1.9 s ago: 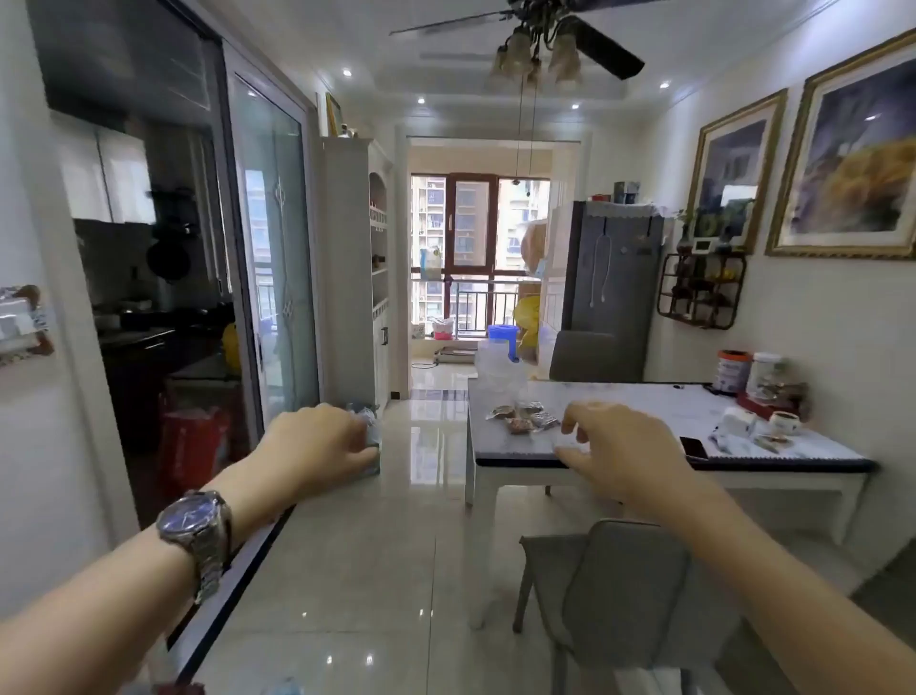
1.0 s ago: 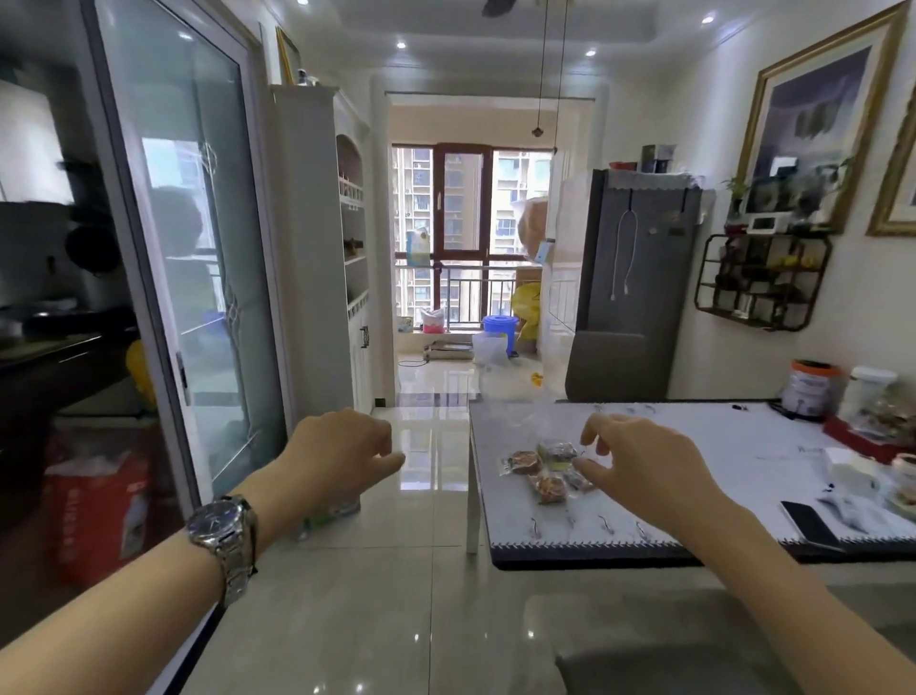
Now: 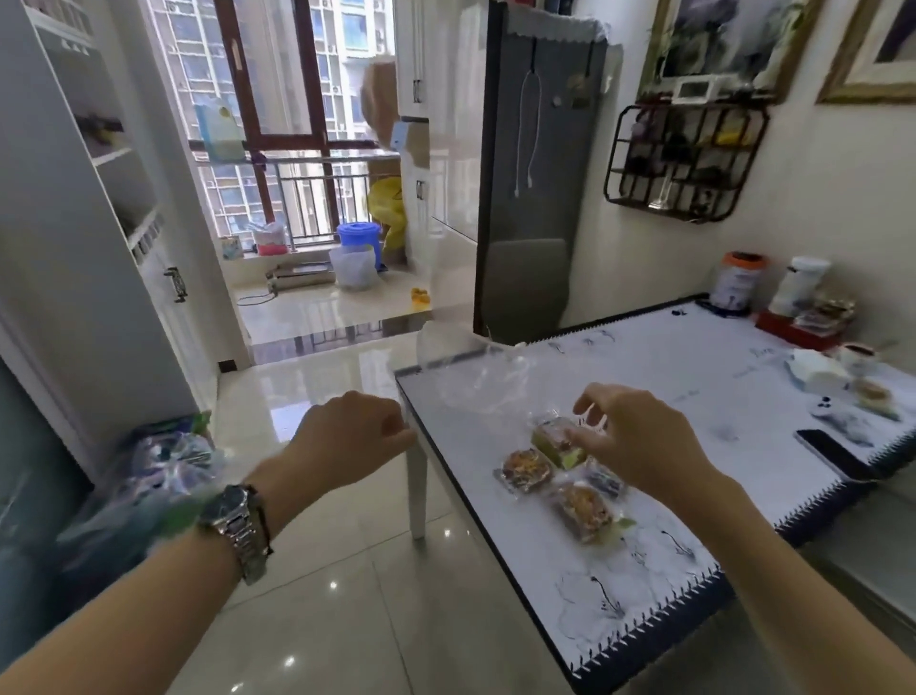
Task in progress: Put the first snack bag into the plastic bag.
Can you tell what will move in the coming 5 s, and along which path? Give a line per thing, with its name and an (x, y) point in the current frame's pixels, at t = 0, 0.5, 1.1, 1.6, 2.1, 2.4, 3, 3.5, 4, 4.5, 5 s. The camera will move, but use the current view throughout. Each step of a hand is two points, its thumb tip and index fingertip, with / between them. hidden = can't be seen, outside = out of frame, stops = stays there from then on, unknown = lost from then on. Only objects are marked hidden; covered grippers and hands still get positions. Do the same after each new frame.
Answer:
clear plastic bag: (475, 373) (475, 373) (475, 373) (475, 373) (475, 373) (475, 373) (475, 373) (475, 373) (475, 373) (488, 392) (487, 398)
snack bag with orange logo: (525, 470) (525, 470) (525, 470) (525, 470) (526, 466) (525, 467) (523, 464) (523, 446) (498, 385) (471, 361) (476, 365)
left hand: (417, 426)/(394, 435) (447, 347)/(436, 352) (485, 373)/(479, 378) (498, 439)/(516, 434) (506, 456)/(527, 446) (506, 455)/(527, 443) (502, 453)/(525, 440) (506, 434)/(518, 424) (460, 360)/(467, 355) (433, 327)/(437, 319) (436, 327)/(446, 321)
right hand: (564, 427)/(575, 412) (529, 363)/(541, 358) (541, 396)/(551, 396) (520, 457)/(541, 451) (514, 463)/(542, 460) (512, 464)/(539, 458) (522, 455)/(540, 445) (525, 432)/(540, 426) (504, 377)/(513, 366) (476, 350)/(487, 348) (478, 355)/(491, 354)

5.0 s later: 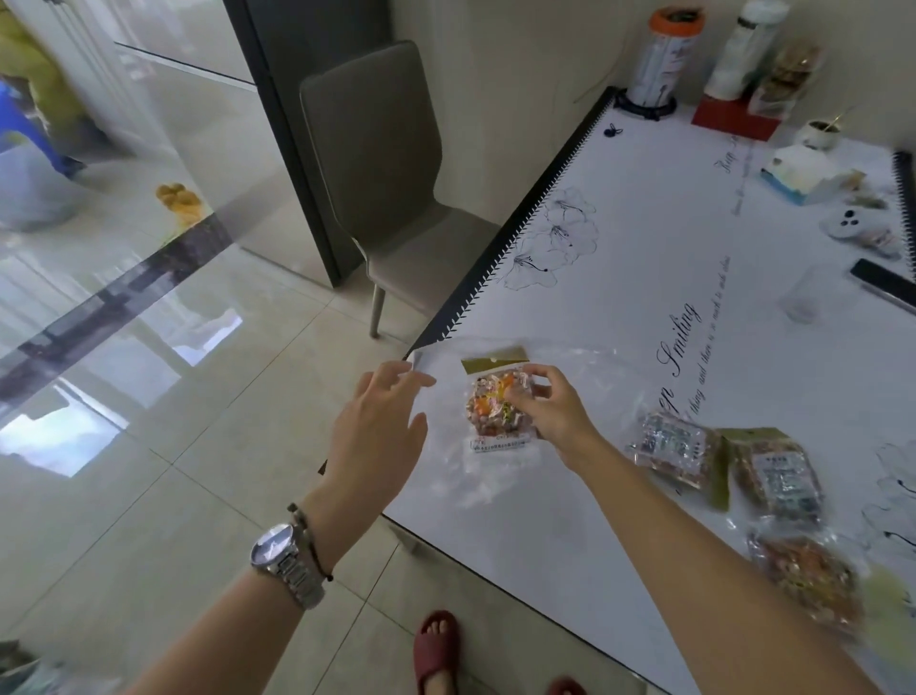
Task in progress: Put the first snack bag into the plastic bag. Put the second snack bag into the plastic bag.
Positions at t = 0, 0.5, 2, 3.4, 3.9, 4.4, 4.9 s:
clear plastic bag: (501, 416) (499, 423) (466, 412) stops
snack bag with orange logo: (816, 580) (816, 580) (816, 580) (842, 594) (819, 572) (684, 538) (553, 495)
left hand: (424, 406)/(431, 373) (407, 404)/(426, 375) (720, 489)/(722, 467) (829, 636)/(821, 542) (811, 626)/(781, 511) (698, 599)/(637, 477) (562, 557)/(510, 442)
right hand: (504, 391)/(518, 371) (497, 413)/(514, 384) (820, 568)/(815, 527) outside (911, 589)/(907, 549) (741, 504)/(740, 465) (597, 428)/(581, 418)

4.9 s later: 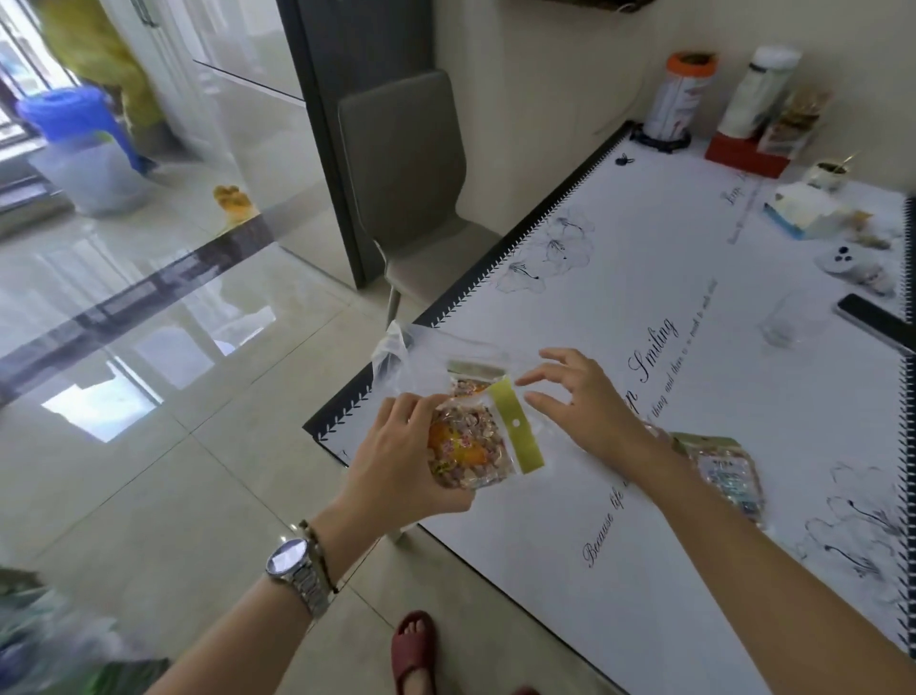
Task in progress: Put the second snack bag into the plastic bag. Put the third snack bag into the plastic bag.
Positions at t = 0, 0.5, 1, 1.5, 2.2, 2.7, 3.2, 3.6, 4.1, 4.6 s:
clear plastic bag: (444, 373) (454, 399) (463, 407) (474, 412) (479, 414) (472, 414) (460, 401) stops
snack bag with orange logo: (475, 440) (471, 429) (466, 413) (467, 408) (491, 399) (480, 397) (472, 399) stops
snack bag with white label: (635, 440) (635, 440) (635, 440) (635, 440) (635, 440) (635, 440) (635, 440) (635, 440) (651, 452) (642, 449)
left hand: (476, 493)/(448, 395) (473, 474)/(446, 385) (470, 443)/(440, 372) (470, 437)/(442, 374) (495, 428)/(469, 370) (479, 427)/(438, 362) (491, 445)/(479, 412) (665, 471)/(660, 430) (650, 483)/(663, 416) (631, 479)/(651, 416)
right hand: (527, 394)/(517, 386) (526, 418)/(526, 371) (537, 408)/(527, 345) (528, 418)/(528, 354) (534, 420)/(533, 355) (530, 418)/(533, 357) (599, 415)/(597, 370) (751, 489)/(754, 441) (765, 499)/(769, 448) (743, 487)/(742, 440)

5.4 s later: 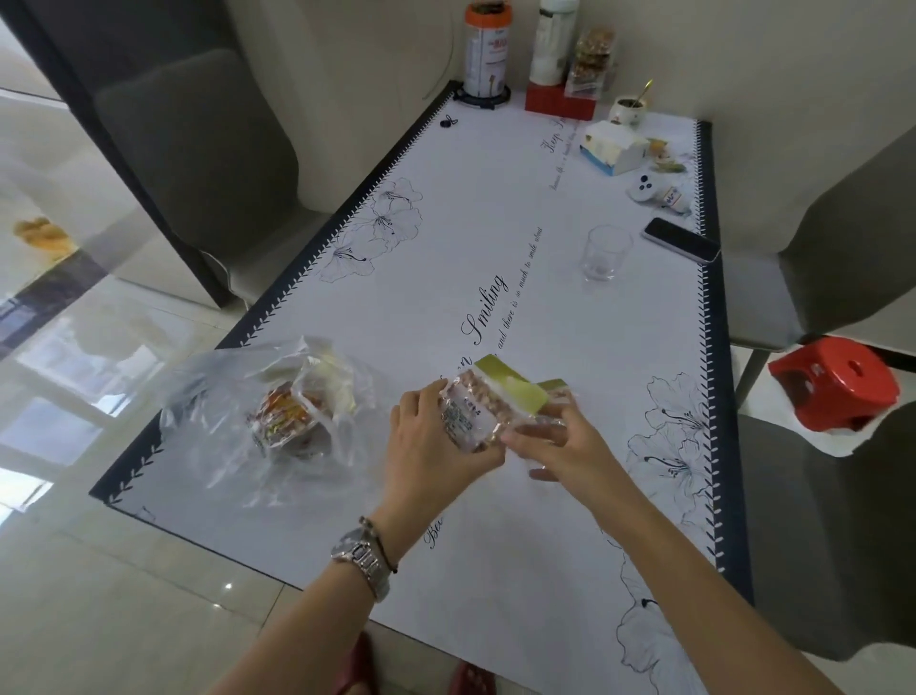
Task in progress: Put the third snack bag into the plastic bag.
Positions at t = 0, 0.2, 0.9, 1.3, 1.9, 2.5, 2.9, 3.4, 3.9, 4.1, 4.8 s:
clear plastic bag: (272, 418) (272, 418) (272, 418) (272, 418) (272, 418) (272, 418) (274, 418) (229, 421) (221, 429) (221, 429) (230, 418)
snack bag with white label: (484, 403) (472, 411) (436, 443) (339, 465) (253, 478) (272, 449) (282, 445) (280, 446) (286, 446) (285, 445) (258, 412)
left hand: (503, 445)/(447, 378) (495, 453)/(430, 391) (472, 500)/(392, 418) (312, 523)/(272, 468) (169, 452)/(161, 423) (227, 443)/(218, 401) (220, 432)/(222, 415) (172, 465)/(171, 463) (159, 473)/(161, 451) (181, 465)/(168, 423) (123, 477)/(96, 402)
right hand: (502, 434)/(524, 406) (482, 445)/(499, 417) (450, 446)/(480, 388) (353, 466)/(373, 399) (264, 476)/(284, 416) (284, 448)/(295, 399) (294, 445)/(303, 394) (286, 441)/(304, 389) (291, 439)/(310, 387) (289, 439)/(307, 388) (262, 400)/(289, 361)

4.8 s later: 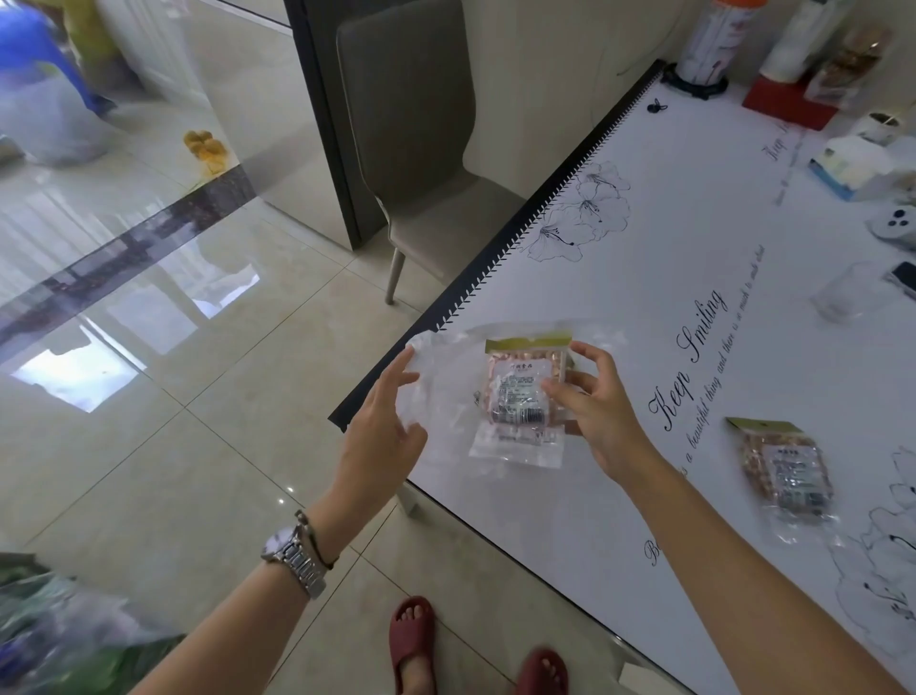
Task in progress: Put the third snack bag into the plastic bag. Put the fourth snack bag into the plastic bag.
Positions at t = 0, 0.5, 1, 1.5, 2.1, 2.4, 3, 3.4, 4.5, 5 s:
snack bag with white label: (522, 390) (493, 389) (467, 389) (463, 392) stops
snack bag with white label: (787, 470) (787, 470) (787, 470) (787, 470) (787, 470) (787, 470) (787, 470) (786, 467) (836, 464) (755, 493)
left hand: (419, 425)/(414, 350) (426, 416)/(408, 320) (424, 419)/(405, 322) (424, 423)/(405, 326) (426, 409)/(404, 341) (500, 391)/(493, 330) (769, 469)/(761, 413) (811, 499)/(767, 431) (825, 499)/(805, 409) (724, 504)/(704, 399)
right hand: (542, 381)/(564, 347) (507, 387)/(535, 354) (475, 391)/(501, 355) (474, 385)/(496, 354) (537, 408)/(542, 383) (646, 420)/(651, 392) (866, 501)/(884, 474) (830, 488)/(850, 452) (886, 472)/(897, 426) (798, 490)/(807, 442)

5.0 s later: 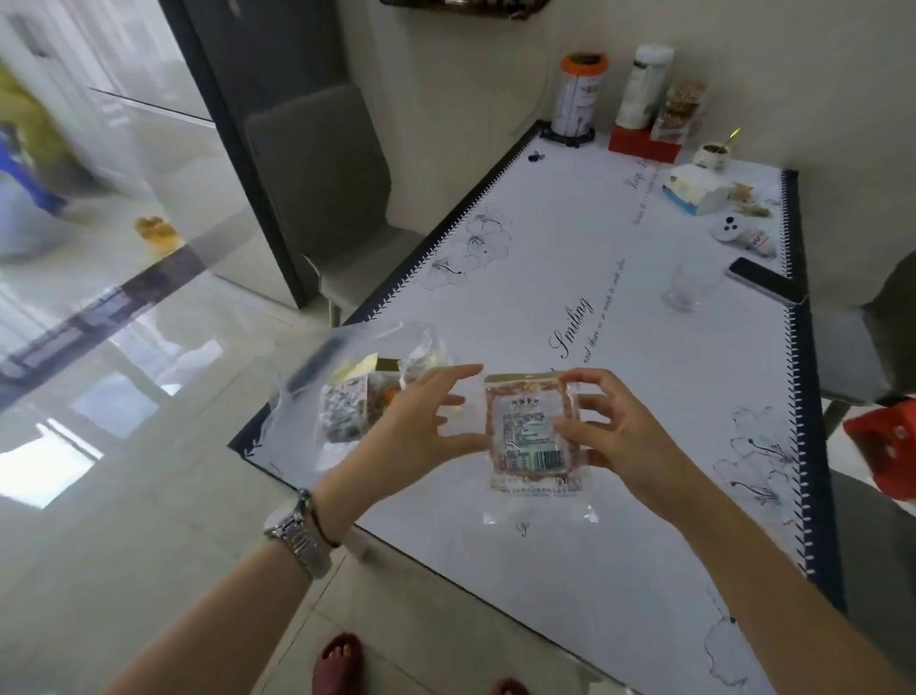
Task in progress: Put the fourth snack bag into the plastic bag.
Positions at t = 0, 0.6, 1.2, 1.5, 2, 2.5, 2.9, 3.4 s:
snack bag with white label: (531, 433) (349, 409) (346, 379) (320, 378) (312, 381) (305, 384) (289, 381) (268, 385)
left hand: (496, 441)/(483, 363) (280, 377)/(282, 343) (266, 373)/(280, 351) (265, 364)/(287, 338) (262, 368)/(281, 339) (257, 368)/(278, 340) (253, 369)/(273, 343) (255, 358)/(274, 336)
right hand: (552, 422)/(557, 384) (378, 394)/(385, 365) (375, 374)/(388, 348) (343, 383)/(353, 356) (329, 383)/(357, 355) (319, 388)/(338, 380) (322, 390)/(339, 377) (363, 380)/(374, 369)

